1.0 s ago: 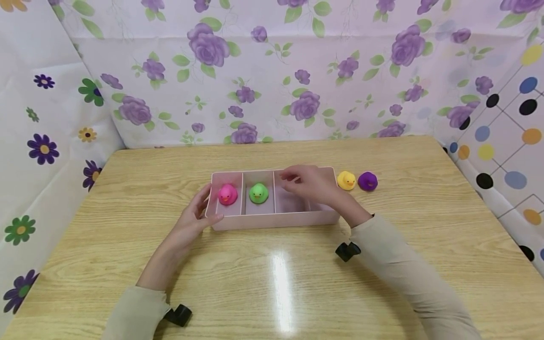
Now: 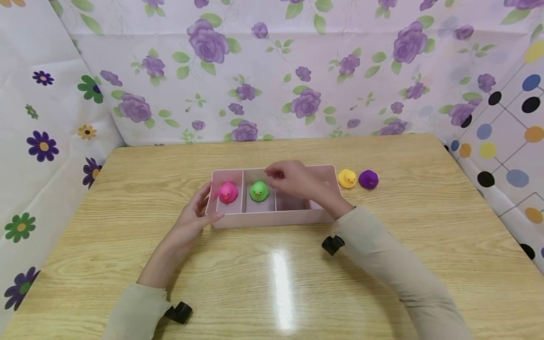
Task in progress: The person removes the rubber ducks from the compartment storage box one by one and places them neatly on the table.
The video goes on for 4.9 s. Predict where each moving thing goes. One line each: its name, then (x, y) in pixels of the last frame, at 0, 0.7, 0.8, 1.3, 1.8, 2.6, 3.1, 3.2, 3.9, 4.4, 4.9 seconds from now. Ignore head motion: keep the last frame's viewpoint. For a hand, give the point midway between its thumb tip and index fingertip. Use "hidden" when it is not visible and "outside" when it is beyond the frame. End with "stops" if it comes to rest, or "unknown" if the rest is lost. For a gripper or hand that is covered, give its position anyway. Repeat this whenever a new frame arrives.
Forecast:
green rubber duck: (259, 192) (259, 192) (259, 192) (259, 192) (259, 192) (254, 196) (254, 195) (253, 195) (255, 187) (265, 184) (279, 176)
right hand: (263, 177) (253, 180) (252, 180) (246, 183) (250, 191) (247, 196) (246, 193) (246, 193) (250, 184) (262, 179) (275, 171)

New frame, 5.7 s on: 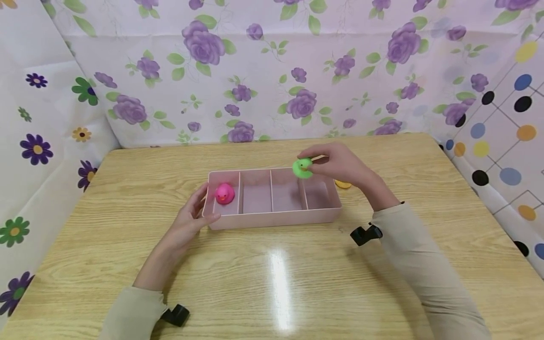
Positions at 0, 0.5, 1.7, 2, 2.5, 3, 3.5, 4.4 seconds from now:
green rubber duck: (303, 168) (317, 165) (362, 160) (371, 162) (386, 167) (389, 172) (390, 179) (387, 180)
right hand: (298, 164) (313, 161) (356, 156) (366, 157) (380, 161) (384, 166) (385, 172) (384, 172)

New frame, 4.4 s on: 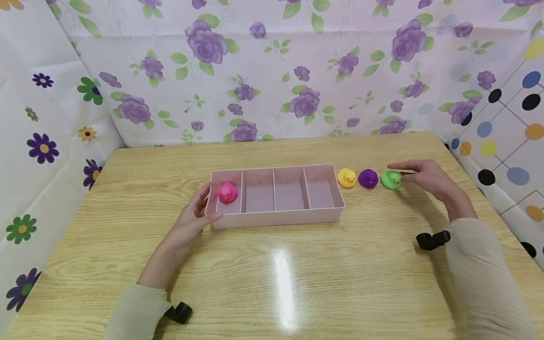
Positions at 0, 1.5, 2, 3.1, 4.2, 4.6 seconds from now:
right hand: (388, 171) (339, 166) (325, 166) (281, 168) (252, 172) (243, 174)

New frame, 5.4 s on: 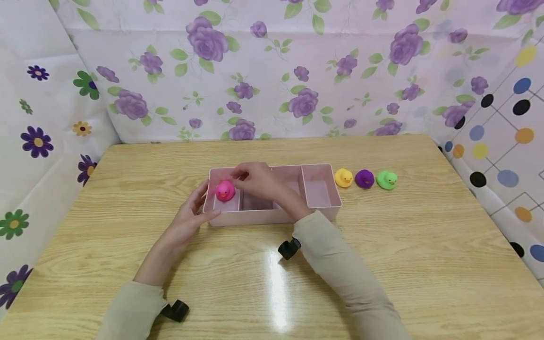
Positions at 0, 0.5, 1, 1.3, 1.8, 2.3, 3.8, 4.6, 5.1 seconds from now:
pink rubber duck: (225, 191) (225, 191) (225, 191) (225, 191) (222, 194) (221, 196) (220, 188) (228, 177) (239, 174)
right hand: (230, 180) (218, 179) (214, 183) (216, 188) (217, 190) (215, 193) (215, 185) (224, 171) (235, 168)

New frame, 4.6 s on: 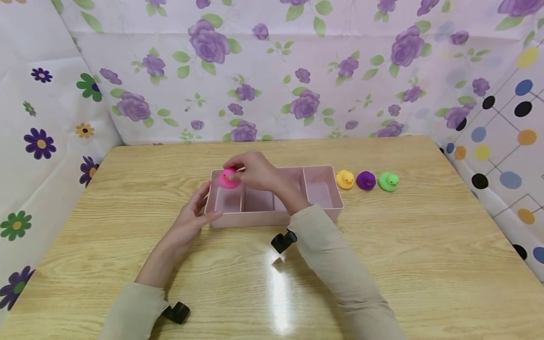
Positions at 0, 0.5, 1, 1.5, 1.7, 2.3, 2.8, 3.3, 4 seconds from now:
pink rubber duck: (230, 178) (241, 175) (260, 173) (269, 171) (272, 171) (284, 175) (297, 174) (311, 170) (335, 166)
right hand: (226, 172) (237, 170) (255, 168) (264, 167) (267, 167) (280, 171) (291, 170) (306, 166) (330, 161)

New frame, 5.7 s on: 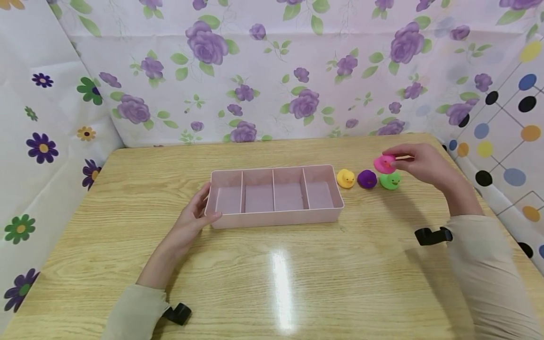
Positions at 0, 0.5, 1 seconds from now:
pink rubber duck: (385, 164) (404, 165) (414, 172)
right hand: (380, 159) (399, 159) (409, 167)

